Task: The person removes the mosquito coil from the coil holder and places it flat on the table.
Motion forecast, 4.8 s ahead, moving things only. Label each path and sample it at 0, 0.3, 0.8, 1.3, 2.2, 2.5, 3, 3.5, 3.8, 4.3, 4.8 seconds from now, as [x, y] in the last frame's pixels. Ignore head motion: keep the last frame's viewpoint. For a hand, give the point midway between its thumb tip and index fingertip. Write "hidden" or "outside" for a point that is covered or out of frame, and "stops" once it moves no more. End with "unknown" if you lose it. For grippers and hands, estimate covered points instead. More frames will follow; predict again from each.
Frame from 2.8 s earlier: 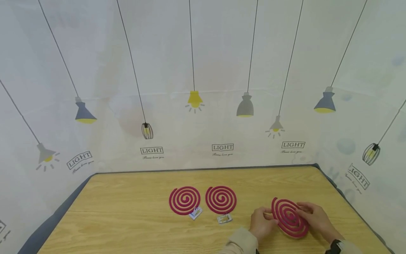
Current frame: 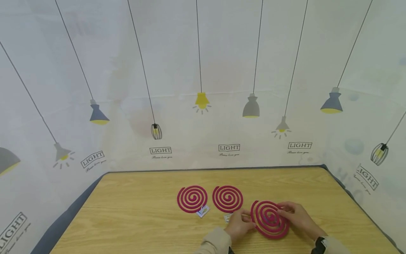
left hand: [252, 216] [253, 214] [254, 211] [253, 211] [255, 210] [255, 212] [255, 213] [256, 209] [256, 208] stops

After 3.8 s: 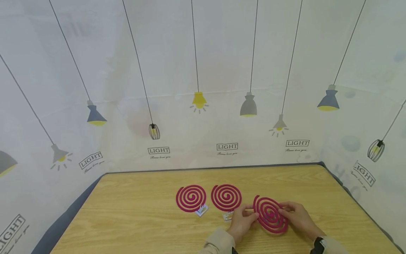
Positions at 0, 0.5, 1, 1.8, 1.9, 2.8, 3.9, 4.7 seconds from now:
magenta spiral mosquito coil: [271, 214] [271, 212] [271, 210] [266, 203] [266, 202] [258, 194] [258, 193] [261, 196]
left hand: [255, 206] [256, 205] [254, 204] [249, 198] [248, 197] [242, 189] [242, 191] [245, 193]
right hand: [276, 204] [277, 202] [280, 198] [277, 192] [276, 191] [269, 185] [268, 186] [272, 190]

